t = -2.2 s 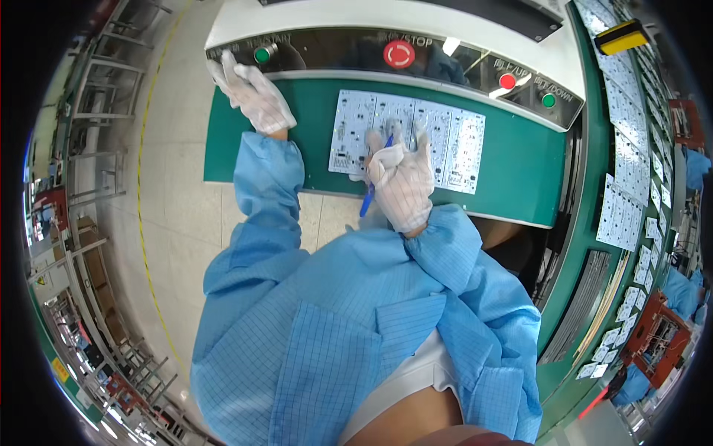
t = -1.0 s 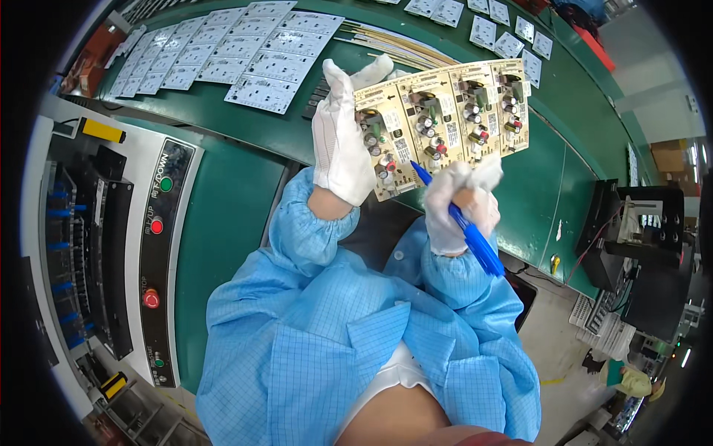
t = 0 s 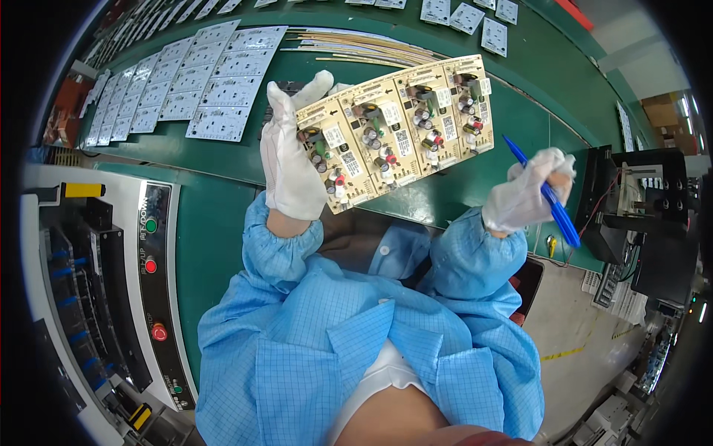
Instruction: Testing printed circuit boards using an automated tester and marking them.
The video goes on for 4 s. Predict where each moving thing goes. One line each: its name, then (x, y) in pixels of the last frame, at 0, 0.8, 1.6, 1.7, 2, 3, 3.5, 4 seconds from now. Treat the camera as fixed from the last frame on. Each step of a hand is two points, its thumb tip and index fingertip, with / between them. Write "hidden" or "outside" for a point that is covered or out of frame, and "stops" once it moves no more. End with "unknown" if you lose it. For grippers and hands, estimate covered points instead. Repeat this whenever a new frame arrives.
blue pen: (545, 192) (492, 148) (486, 173) (489, 174) (500, 113) (474, 121) (418, 177) (532, 82)
four-board circuit panel: (396, 128) (374, 121) (368, 145) (370, 147) (379, 100) (362, 63) (363, 127) hidden
left hand: (267, 93)/(329, 84) (269, 70)/(313, 86) (261, 90)/(308, 118) (262, 91)/(310, 116) (297, 35)/(314, 51) (240, 46)/(241, 5) (334, 124)/(329, 111) (250, 63)/(258, 38)
right hand: (550, 153)/(539, 159) (474, 118)/(469, 118) (452, 142)/(454, 124) (458, 143)/(461, 127) (466, 90)/(463, 80) (447, 73)/(446, 63) (406, 139)/(418, 127) (514, 54)/(515, 50)

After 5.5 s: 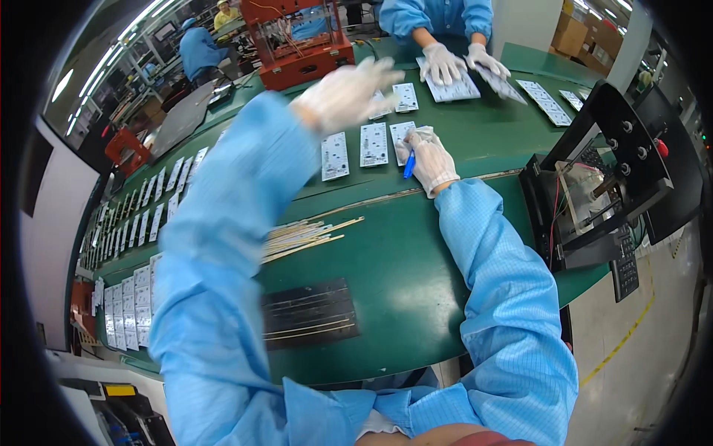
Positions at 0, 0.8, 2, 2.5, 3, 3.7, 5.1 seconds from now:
blue pen: (410, 164) (439, 176) (516, 110) (423, 257) (504, 220) (473, 247) (143, 441)
four-board circuit panel: hidden hidden hidden hidden outside hidden (242, 440)
four-board circuit panel: (450, 81) (450, 81) (481, 91) (467, 234) (444, 206) (417, 214) outside
pair of small circuit boards: (389, 144) (374, 148) stops
thin tan board edge strips: (309, 329) (376, 291) (316, 236) hidden hidden hidden hidden
left hand: (395, 109)/(392, 81) (382, 300)/(374, 298) (302, 245)/(298, 224) (209, 344)/(210, 322) outside unknown
right hand: (402, 147)/(410, 143) (436, 147)/(445, 149) (513, 92)/(512, 93) (414, 231)/(426, 222) (508, 172)/(485, 168) (465, 228)/(462, 215) outside/(130, 442)

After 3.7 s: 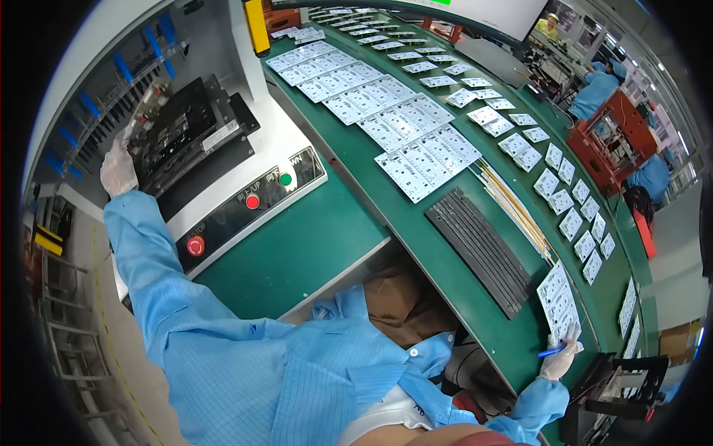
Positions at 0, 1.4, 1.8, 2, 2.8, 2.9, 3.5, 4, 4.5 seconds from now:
blue pen: (551, 351) (192, 129) (167, 147) (167, 164) (307, 228) (305, 222) (314, 252) (539, 346) (529, 330)
four-board circuit panel: (143, 117) (292, 257) (292, 257) (292, 257) (292, 257) (292, 257) (304, 217) (504, 270) (536, 245)
four-board circuit panel: (558, 303) (158, 139) (155, 145) (160, 147) (161, 142) (161, 142) hidden hidden hidden
left hand: (121, 148)/(122, 134) (146, 270)/(148, 258) (144, 269)/(148, 259) (143, 272)/(146, 262) (140, 298)/(140, 287) (139, 300)/(139, 288) (216, 259)/(186, 239) (437, 220)/(467, 218) (509, 180)/(534, 196)
right hand: (564, 338)/(567, 332) (174, 128)/(176, 110) (148, 148)/(154, 141) (147, 164)/(153, 153) (300, 197)/(311, 198) (293, 196)/(306, 197) (294, 241)/(294, 216) (570, 328)/(563, 279) (543, 323)/(562, 312)

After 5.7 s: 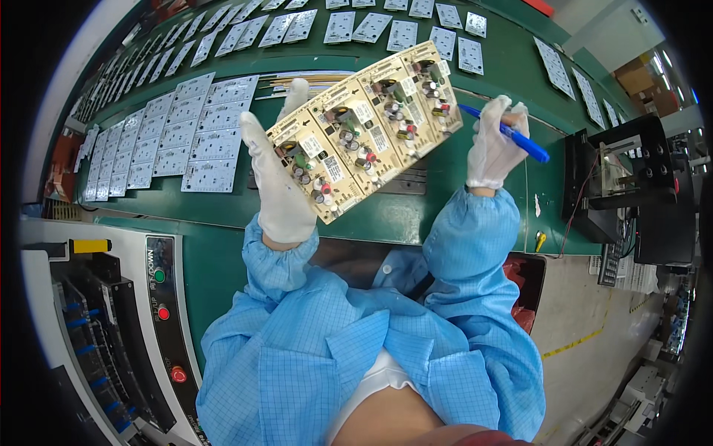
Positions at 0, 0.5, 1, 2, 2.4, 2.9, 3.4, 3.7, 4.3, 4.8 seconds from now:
blue pen: (507, 133) (504, 117) (508, 183) (468, 169) (471, 111) (473, 111) (406, 185) (420, 148) (418, 105) (501, 63)
four-board circuit panel: (365, 128) (362, 125) (359, 124) (352, 168) (357, 140) (369, 167) (370, 82) (333, 119) hidden hidden
pair of small circuit boards: hidden hidden hidden hidden hidden hidden hidden hidden (321, 131) (219, 130)
pair of small circuit boards: hidden hidden hidden hidden hidden hidden hidden hidden (398, 138) (468, 90)
left hand: (237, 125)/(299, 90) (236, 94)/(299, 70) (235, 95)/(293, 71) (254, 119)/(322, 145) (269, 103)/(285, 93) (261, 161)/(290, 156) (295, 134)/(296, 114) (196, 107)/(188, 69) (333, 96)/(341, 85) (182, 89)/(193, 91)
right hand: (497, 95)/(495, 115) (499, 78)/(475, 75) (499, 144)/(499, 138) (435, 148)/(433, 125) (431, 103)/(425, 91) (441, 90)/(431, 109) (460, 117)/(434, 103) (399, 117)/(402, 110) (400, 94)/(405, 83) (503, 44)/(512, 45)

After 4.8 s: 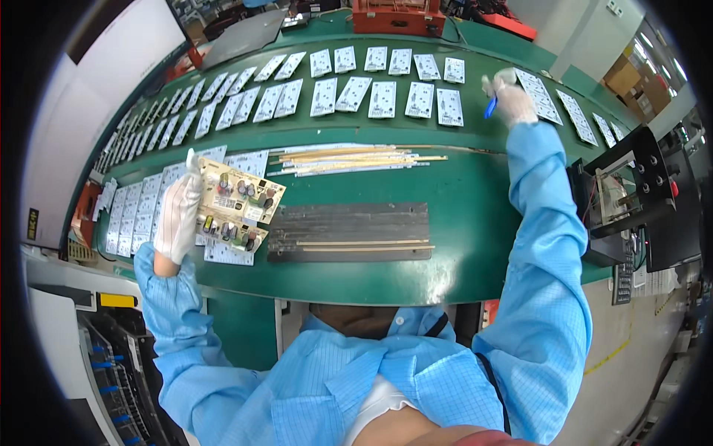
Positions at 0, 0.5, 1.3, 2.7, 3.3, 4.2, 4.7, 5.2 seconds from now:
blue pen: (491, 106) (487, 128) (523, 125) (549, 116) (553, 114) (320, 205) (147, 295) (128, 367)
four-board circuit panel: hidden hidden hidden hidden (140, 416) (121, 388) (213, 418) (241, 413)
four-board circuit panel: (539, 96) (539, 96) (539, 96) (535, 99) (569, 108) (231, 211) (115, 333) (127, 400)
pair of small circuit boards: (236, 206) (438, 43) (488, 74) (488, 74) (488, 74) hidden hidden hidden
pair of small circuit boards: (462, 143) (496, 109) (503, 115) (503, 115) (503, 115) hidden hidden hidden
thin tan board edge strips: (365, 245) (365, 245) (365, 245) (374, 244) (385, 181) hidden hidden hidden
left hand: (199, 173)/(208, 170) (450, 19)/(435, 7) (493, 64)/(514, 60) (402, 256)/(394, 213) (407, 177)/(402, 151) (127, 389)/(121, 381) (218, 429)/(209, 424) outside
right hand: (491, 86)/(499, 85) (487, 115)/(495, 117) (528, 108)/(529, 116) (550, 113)/(559, 115) (554, 105)/(557, 102) (286, 201)/(276, 190) (129, 302)/(119, 295) (122, 380)/(118, 369)

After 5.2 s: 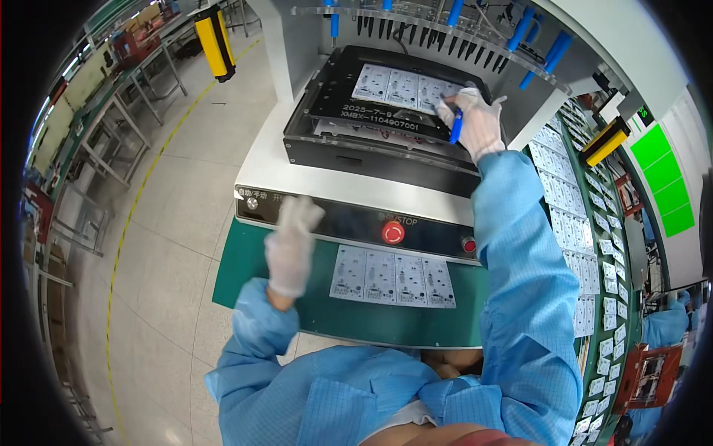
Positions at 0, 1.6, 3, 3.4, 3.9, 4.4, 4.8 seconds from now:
blue pen: (457, 124) (482, 284) outside outside outside outside outside
four-board circuit panel: (393, 278) (393, 278) (580, 423) (577, 426) (572, 424) (566, 417) (554, 398)
left hand: (307, 225)/(304, 202) (269, 208)/(264, 188) (604, 377)/(600, 387) (605, 383)/(598, 395) (602, 382)/(594, 391) (598, 371)/(589, 382) (584, 346)/(592, 341)
right hand: (440, 104)/(451, 102) (486, 251)/(489, 255) outside outside outside outside (573, 437)/(562, 433)

